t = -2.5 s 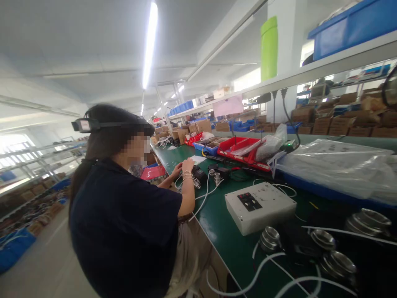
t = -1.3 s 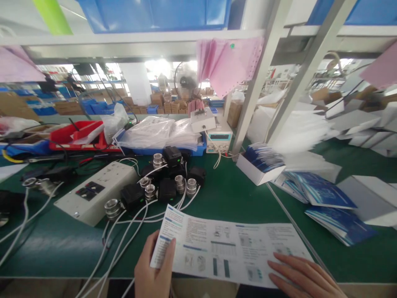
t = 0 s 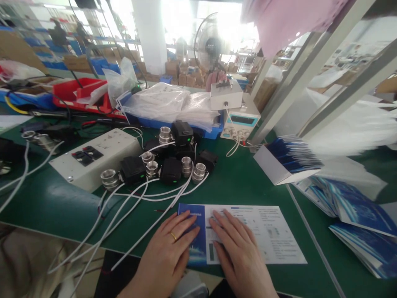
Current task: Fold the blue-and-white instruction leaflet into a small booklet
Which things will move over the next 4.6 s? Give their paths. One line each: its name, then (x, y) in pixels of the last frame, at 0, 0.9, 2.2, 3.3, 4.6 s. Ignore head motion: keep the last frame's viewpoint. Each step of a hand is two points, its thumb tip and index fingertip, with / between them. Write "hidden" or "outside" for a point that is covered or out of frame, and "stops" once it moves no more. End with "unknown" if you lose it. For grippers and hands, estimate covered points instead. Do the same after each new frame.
left hand: (184, 242)/(201, 231) (185, 242)/(201, 229) (185, 243)/(200, 229) (177, 215)/(182, 212) (176, 225)/(182, 217)
right hand: (222, 240)/(209, 222) (222, 239)/(209, 221) (222, 240)/(209, 224) (210, 246)/(197, 238) (208, 248)/(195, 239)

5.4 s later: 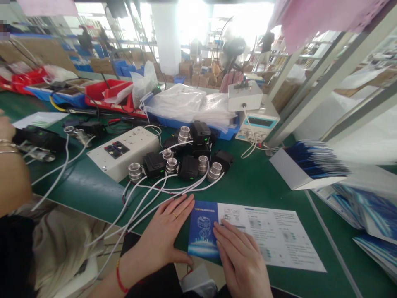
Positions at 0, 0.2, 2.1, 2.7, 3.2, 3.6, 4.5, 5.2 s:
blue-and-white instruction leaflet: (253, 235) (255, 236) (269, 260) (230, 245) (222, 236) (210, 223) stops
left hand: (190, 267)/(196, 204) (194, 257)/(196, 219) (202, 263)/(205, 241) (200, 262)/(202, 242) (186, 240)/(190, 221) (180, 222)/(186, 217) (179, 220)/(184, 222) (180, 220)/(184, 221)

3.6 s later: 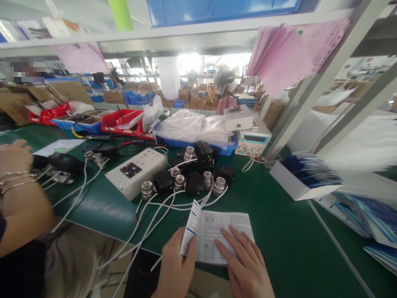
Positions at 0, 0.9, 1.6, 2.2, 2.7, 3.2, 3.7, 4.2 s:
blue-and-white instruction leaflet: (220, 236) (218, 235) (220, 236) (225, 236) (228, 242) (230, 242) (231, 244) (232, 245)
left hand: (192, 236)/(197, 232) (191, 234)/(196, 237) (192, 233)/(196, 235) (197, 241)/(206, 233) (204, 239)/(212, 231) (209, 247)/(223, 236) (217, 261)/(232, 245) (215, 258)/(235, 243)
right hand: (236, 255)/(218, 244) (235, 257)/(214, 245) (234, 257)/(214, 245) (234, 257)/(214, 245) (234, 261)/(215, 253) (232, 262)/(222, 258) (255, 262)/(239, 250) (263, 246)/(249, 232)

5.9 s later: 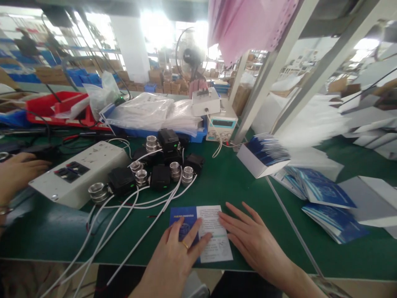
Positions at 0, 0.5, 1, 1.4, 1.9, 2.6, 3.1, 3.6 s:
blue-and-white instruction leaflet: (198, 234) (199, 234) (198, 237) (195, 231) (190, 224) hidden hidden hidden
left hand: (197, 252)/(210, 234) (182, 253)/(208, 236) (194, 258)/(209, 238) (203, 254)/(206, 237) (125, 216)/(126, 200) (95, 169)/(113, 160) (113, 173)/(118, 158) (16, 181)/(65, 175)
right hand: (232, 231)/(218, 221) (233, 249)/(219, 229) (222, 243)/(215, 220) (201, 245)/(194, 223) unknown

